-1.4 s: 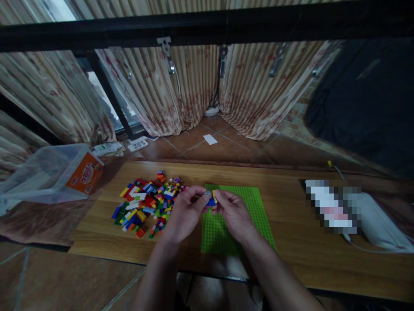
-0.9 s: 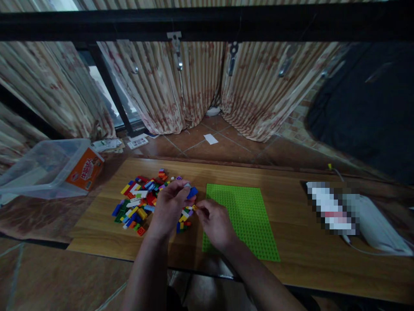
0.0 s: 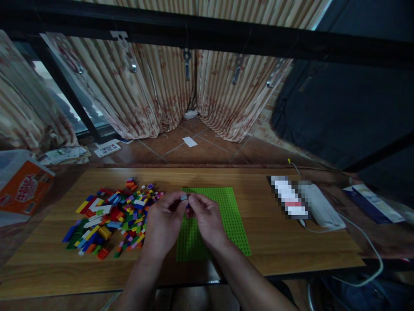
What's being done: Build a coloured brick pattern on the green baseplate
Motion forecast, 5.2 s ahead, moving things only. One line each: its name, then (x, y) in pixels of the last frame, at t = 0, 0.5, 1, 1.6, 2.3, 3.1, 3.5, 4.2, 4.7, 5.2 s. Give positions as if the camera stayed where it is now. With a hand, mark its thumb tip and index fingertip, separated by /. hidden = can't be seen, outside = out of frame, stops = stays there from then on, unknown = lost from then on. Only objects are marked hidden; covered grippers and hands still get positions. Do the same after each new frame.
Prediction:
blue rectangular brick: (188, 206) (195, 202) (194, 203) (203, 211) (199, 215) (184, 225) (190, 209) (173, 220) (180, 208) (179, 209)
grey rectangular brick: (184, 198) (183, 198) (187, 203) (199, 207) (195, 216) (180, 226) (185, 220) hidden hidden hidden
red, white and blue brick cluster: hidden hidden hidden hidden hidden (144, 200) (167, 204) (149, 203) (163, 202) (162, 209)
left hand: (187, 202)/(188, 196) (185, 194)/(184, 194) (187, 201)/(192, 193) (178, 201)/(181, 189) (82, 209)/(85, 199) (145, 204)/(145, 190) (172, 204)/(169, 192) (149, 202)/(150, 191) (162, 204)/(164, 194) (160, 208)/(165, 198)
right hand: (190, 196)/(186, 198) (199, 193)/(193, 193) (196, 201)/(196, 193) (195, 201)/(195, 203) (190, 206)/(191, 207) (173, 209)/(173, 209) (175, 204)/(177, 210) (161, 218)/(158, 216) (163, 203)/(168, 209) (162, 205)/(167, 212)

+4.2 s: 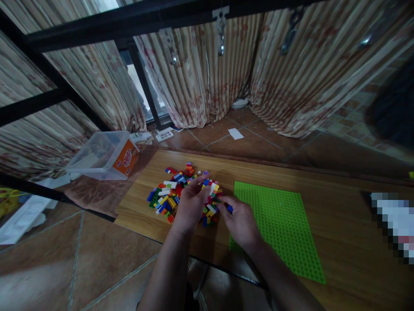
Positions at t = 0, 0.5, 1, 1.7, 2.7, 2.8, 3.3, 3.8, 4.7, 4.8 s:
blue rectangular brick: (230, 208) (244, 199) (243, 200) (236, 204) (252, 198) (269, 196) (280, 209) (285, 206) (268, 208) (265, 206)
grey rectangular brick: hidden hidden hidden hidden (246, 203) (251, 207) (258, 217) (258, 210) (248, 200) (247, 199)
red, white and blue brick cluster: (212, 187) (225, 189) (223, 195) hidden hidden hidden hidden hidden hidden hidden
left hand: (215, 186)/(212, 175) (225, 190)/(224, 181) (222, 193)/(224, 185) (199, 192)/(200, 180) (244, 211)/(248, 201) (251, 215)/(251, 207) (258, 223)/(256, 216) (259, 216)/(256, 209) (247, 208)/(250, 200) (251, 209)/(249, 199)
right hand: (218, 203)/(214, 200) (229, 190)/(228, 196) (227, 191)/(227, 199) (222, 198)/(220, 196) (252, 200)/(249, 186) (264, 196)/(263, 184) (275, 214)/(270, 199) (281, 208)/(274, 204) (272, 211)/(264, 208) (268, 208)/(261, 205)

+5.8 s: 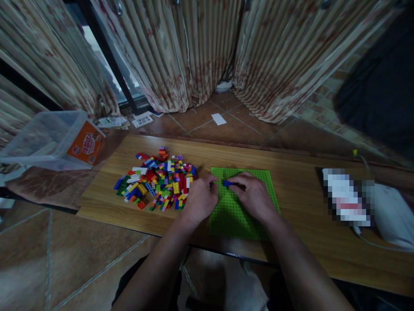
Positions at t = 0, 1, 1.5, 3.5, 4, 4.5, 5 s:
lime green brick: hidden hidden hidden hidden (203, 170) (210, 171) (229, 172)
left hand: (214, 185)/(221, 183) (220, 194)/(225, 182) (220, 193)/(224, 183) (205, 183)/(218, 182) (196, 170)/(197, 170) (195, 174)/(202, 179) (173, 177)/(179, 170)

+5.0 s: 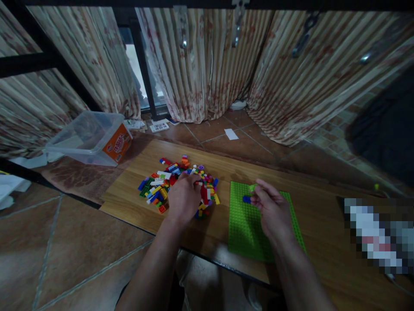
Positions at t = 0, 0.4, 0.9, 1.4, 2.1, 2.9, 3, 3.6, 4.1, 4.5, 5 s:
grey rectangular brick: hidden hidden hidden hidden hidden hidden hidden (248, 204) (267, 202) (277, 206) (269, 207)
lime green brick: (252, 187) (263, 195) (261, 199) stops
left hand: (197, 184)/(201, 179) (199, 180)/(200, 176) (244, 205)/(246, 198) (244, 209)/(245, 198) (249, 216)/(255, 201) (254, 211)/(255, 197) (257, 203)/(252, 191) (246, 183)/(264, 192) (270, 198)/(273, 204) (253, 197)/(255, 195) (246, 197)/(249, 192)
right hand: (256, 186)/(257, 180) (265, 194)/(262, 192) (261, 202)/(259, 196) (260, 203)/(256, 198) (260, 202)/(254, 199) (261, 203)/(256, 194) (265, 202)/(261, 193) (249, 212)/(247, 197) (273, 199)/(265, 195) (280, 199)/(275, 200) (275, 212)/(264, 201)

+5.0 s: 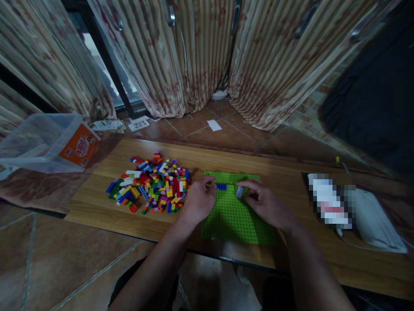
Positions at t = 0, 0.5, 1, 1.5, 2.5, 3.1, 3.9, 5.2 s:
left hand: (216, 185)/(220, 180) (217, 190)/(220, 179) (217, 188)/(219, 178) (230, 201)/(234, 184) (233, 200)/(236, 187) (215, 188)/(216, 175) (227, 199)/(231, 186) (230, 201)/(232, 190)
right hand: (244, 196)/(235, 187) (244, 193)/(242, 191) (240, 191)/(240, 188) (242, 189)/(238, 187) (241, 189)/(236, 188) (264, 184)/(259, 182) (241, 184)/(237, 187) (236, 187)/(234, 188)

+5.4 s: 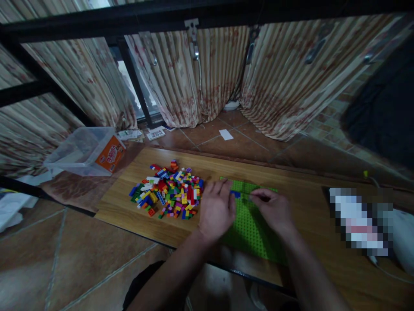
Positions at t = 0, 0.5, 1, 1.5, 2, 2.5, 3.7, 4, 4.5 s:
small blue brick: hidden (198, 178) (233, 208) (235, 202) stops
left hand: (229, 194)/(230, 183) (199, 181)/(201, 177) (234, 205)/(237, 195) (223, 197)/(227, 188) (225, 201)/(229, 189) (228, 202)/(230, 187) (228, 201)/(229, 188) (227, 201)/(229, 188) (204, 189)/(207, 187)
right hand: (251, 195)/(249, 196) (264, 187)/(263, 188) (233, 213)/(229, 196) (234, 208)/(232, 199) (234, 207)/(232, 196) (235, 207)/(232, 201) (236, 206)/(228, 207) (236, 206)/(229, 206) (230, 206)/(232, 198)

